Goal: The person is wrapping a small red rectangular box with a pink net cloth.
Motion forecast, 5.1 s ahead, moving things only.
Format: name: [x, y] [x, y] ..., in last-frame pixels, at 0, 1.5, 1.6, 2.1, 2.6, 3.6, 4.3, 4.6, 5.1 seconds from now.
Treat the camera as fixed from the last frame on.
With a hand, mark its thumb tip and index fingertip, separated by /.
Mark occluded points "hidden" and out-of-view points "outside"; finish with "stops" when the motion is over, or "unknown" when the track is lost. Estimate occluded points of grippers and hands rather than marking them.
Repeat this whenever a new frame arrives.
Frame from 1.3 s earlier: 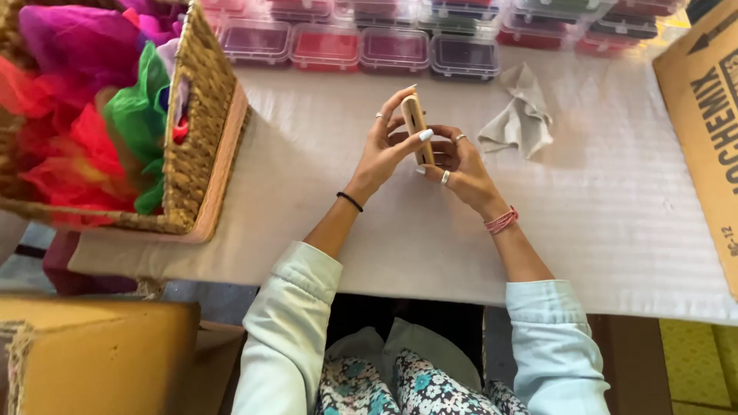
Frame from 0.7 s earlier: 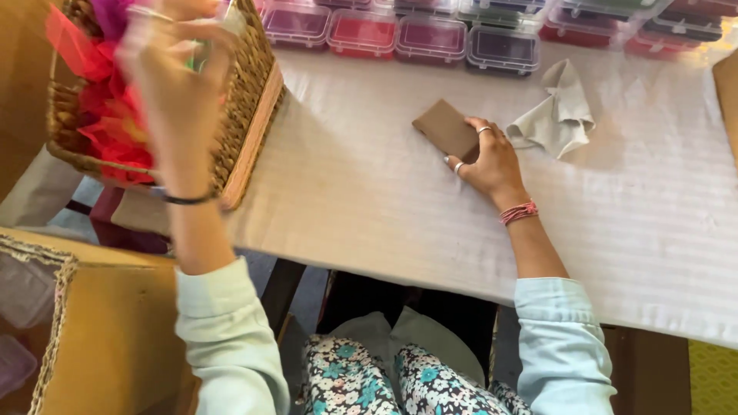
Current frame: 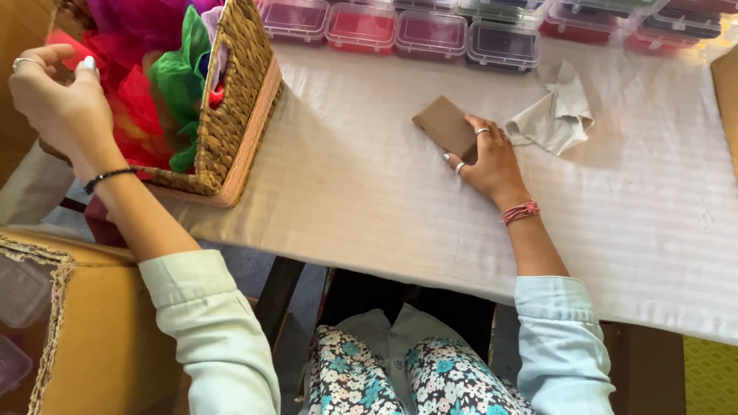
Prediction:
small brown rectangular box: [450, 128] [452, 124] [450, 123] [516, 117] [525, 109] stops
pink net cloth: [72, 53] [62, 43] [61, 31] [452, 21] [491, 229] [456, 174] [457, 170] [458, 162] [432, 161]
left hand: [87, 67]/[67, 58] outside [115, 18]/[75, 13] [478, 96]/[481, 78] [453, 127]/[454, 135] [434, 137]/[431, 142] [457, 183]/[451, 123] [421, 142]/[427, 132] [369, 99]/[375, 106]
right hand: [448, 159]/[469, 115] [451, 159]/[472, 113] [451, 158]/[471, 113] [499, 144]/[533, 113] [561, 113]/[496, 113] [488, 141]/[480, 136] [502, 140]/[493, 136] [525, 135]/[517, 129] [500, 127]/[528, 118]

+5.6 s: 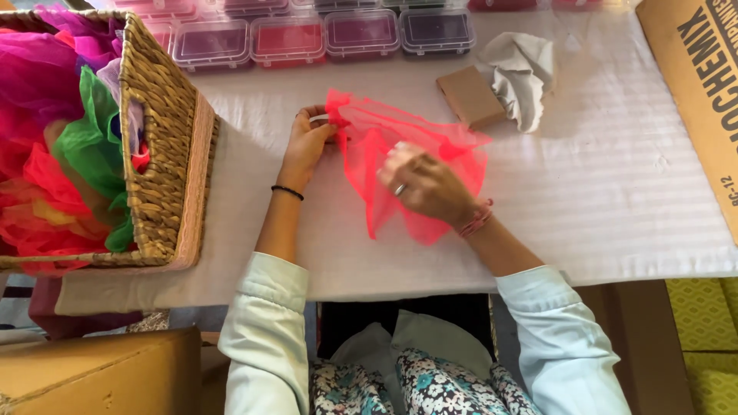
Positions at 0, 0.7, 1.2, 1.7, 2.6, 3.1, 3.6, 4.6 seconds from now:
pink net cloth: [404, 156] [430, 138] [400, 132] [376, 134] [411, 141] [427, 172] [420, 169] [410, 161]
left hand: [334, 122]/[327, 108] [384, 134]/[365, 107] [312, 98]/[323, 105] [270, 99]/[276, 108] [421, 140]/[421, 117] [436, 154]/[412, 104] [411, 152]/[403, 129] [405, 159]/[358, 86]
right hand: [393, 180]/[381, 171] [387, 177]/[395, 122] [397, 153]/[411, 107] [401, 165]/[412, 126] [409, 215]/[412, 166] [494, 269]/[490, 248] [395, 147]/[403, 123] [401, 107]/[418, 79]

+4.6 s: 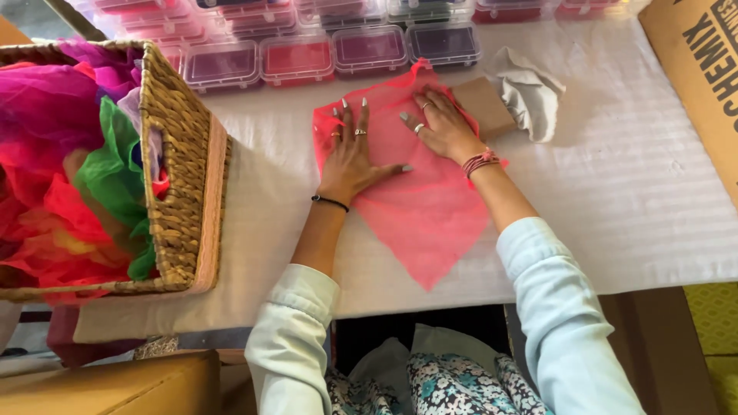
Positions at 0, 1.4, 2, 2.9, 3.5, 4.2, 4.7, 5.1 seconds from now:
small brown rectangular box: [484, 108] [484, 108] [484, 108] [488, 96] [447, 93] [410, 169] stops
pink net cloth: [413, 173] [407, 168] [401, 167] [412, 162] [417, 149] stops
left hand: [408, 172]/[360, 101] [390, 136]/[347, 102] [373, 128]/[350, 93] [415, 162]/[390, 115] [409, 159]/[389, 116] [437, 216]/[471, 202] unknown
right hand: [402, 120]/[417, 92] [392, 124]/[408, 77] [394, 122]/[415, 72] [470, 113]/[500, 80] [449, 128]/[461, 63] [436, 190]/[405, 154] [424, 183]/[394, 149] [423, 183]/[395, 146]

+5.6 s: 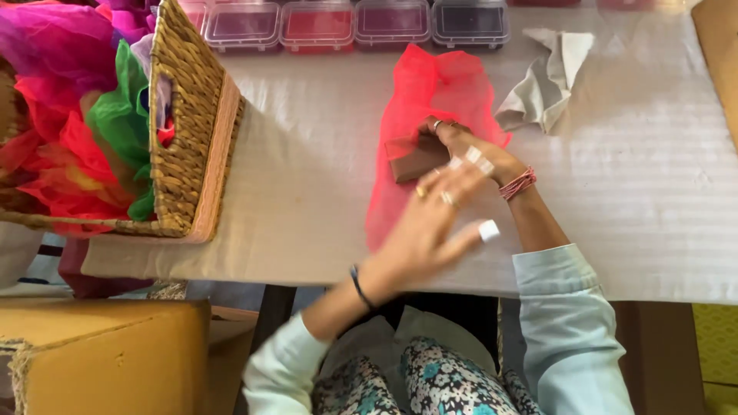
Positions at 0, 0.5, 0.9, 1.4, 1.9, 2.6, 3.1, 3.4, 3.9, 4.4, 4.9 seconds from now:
small brown rectangular box: [420, 159] [418, 162] [423, 155] [412, 160] [412, 160] [413, 165] [417, 161] [412, 156] [408, 156] [421, 146] [420, 143]
pink net cloth: [429, 133] [420, 154] [421, 142] [420, 147] [417, 141] [421, 153] [413, 155] [412, 155] [414, 159] [420, 154] [429, 133]
left hand: [486, 229]/[479, 168] [346, 131]/[312, 105] [455, 254]/[462, 200] [354, 198]/[360, 190] [365, 188]/[370, 180] [394, 207]/[393, 197] [392, 222]/[397, 210] [391, 225]/[398, 211] [392, 225]/[399, 210] [390, 222]/[393, 208] [399, 138]/[394, 131]
right hand: [439, 180]/[418, 136] [436, 184]/[413, 141] [445, 179]/[430, 124] [481, 167]/[470, 141] [470, 178]/[466, 169] [416, 209]/[422, 163] [430, 185]/[421, 135] [426, 180]/[414, 131] [427, 178]/[408, 131] [433, 174]/[431, 122] [452, 155]/[454, 143]

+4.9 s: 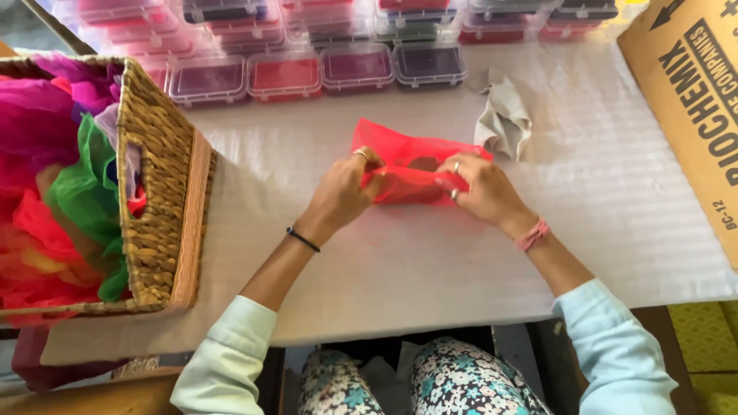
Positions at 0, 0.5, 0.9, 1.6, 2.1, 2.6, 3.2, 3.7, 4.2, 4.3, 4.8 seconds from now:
pink net cloth: [413, 167] [393, 157] [400, 156] [403, 161] [403, 162] [403, 162] [398, 163] [389, 160] [398, 157] [403, 155] [397, 157]
left hand: [383, 175]/[376, 168] [334, 157]/[326, 133] [405, 166]/[398, 142] [372, 164]/[369, 164] [379, 163]/[375, 162] [375, 159]/[370, 159] [343, 151]/[333, 152] [428, 210]/[424, 171] [420, 218]/[411, 164] [420, 218]/[411, 166] [421, 226]/[413, 171]
right hand: [437, 186]/[437, 174] [432, 153]/[429, 147] [434, 156]/[424, 153] [438, 159]/[438, 158] [427, 168]/[429, 159] [426, 163]/[429, 159] [426, 158]/[433, 163] [434, 158]/[438, 156] [439, 143]/[457, 115] [423, 151]/[440, 118] [409, 111]/[416, 105]

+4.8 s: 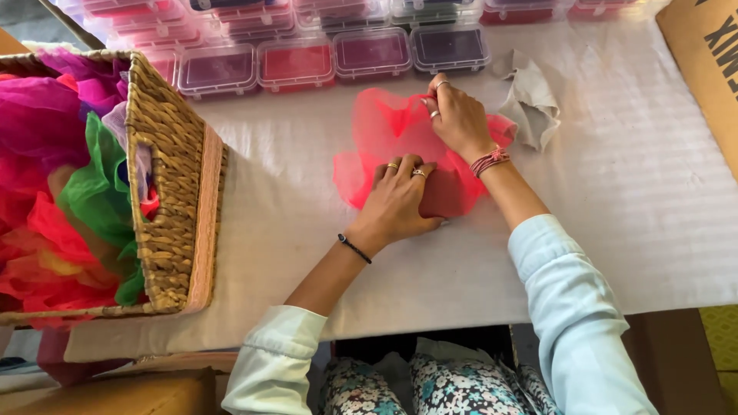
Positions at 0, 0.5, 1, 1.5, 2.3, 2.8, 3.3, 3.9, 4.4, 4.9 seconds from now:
small brown rectangular box: [434, 193] [434, 199] [432, 199] [417, 201] [417, 212] [418, 217] [417, 217] [416, 217] [435, 217] [435, 217]
pink net cloth: [413, 150] [419, 150] [420, 150] [425, 158] [422, 173] [418, 179] [426, 184] [427, 192] [430, 177] [436, 176]
left hand: [438, 223]/[431, 165] [438, 229]/[432, 173] [438, 229]/[425, 167] [395, 148]/[396, 138] [392, 124]/[388, 117] [380, 137]/[361, 108] [373, 213]/[349, 212] [345, 210]/[339, 203] [432, 249]/[420, 189] [429, 250]/[427, 190]
right hand: [426, 99]/[434, 93] [427, 89]/[436, 82] [429, 181]/[435, 161] [430, 185]/[429, 166] [423, 240]/[408, 183] [422, 246]/[417, 191] [425, 247]/[425, 194] [422, 247]/[420, 192] [463, 168]/[462, 149] [487, 174]/[493, 173]

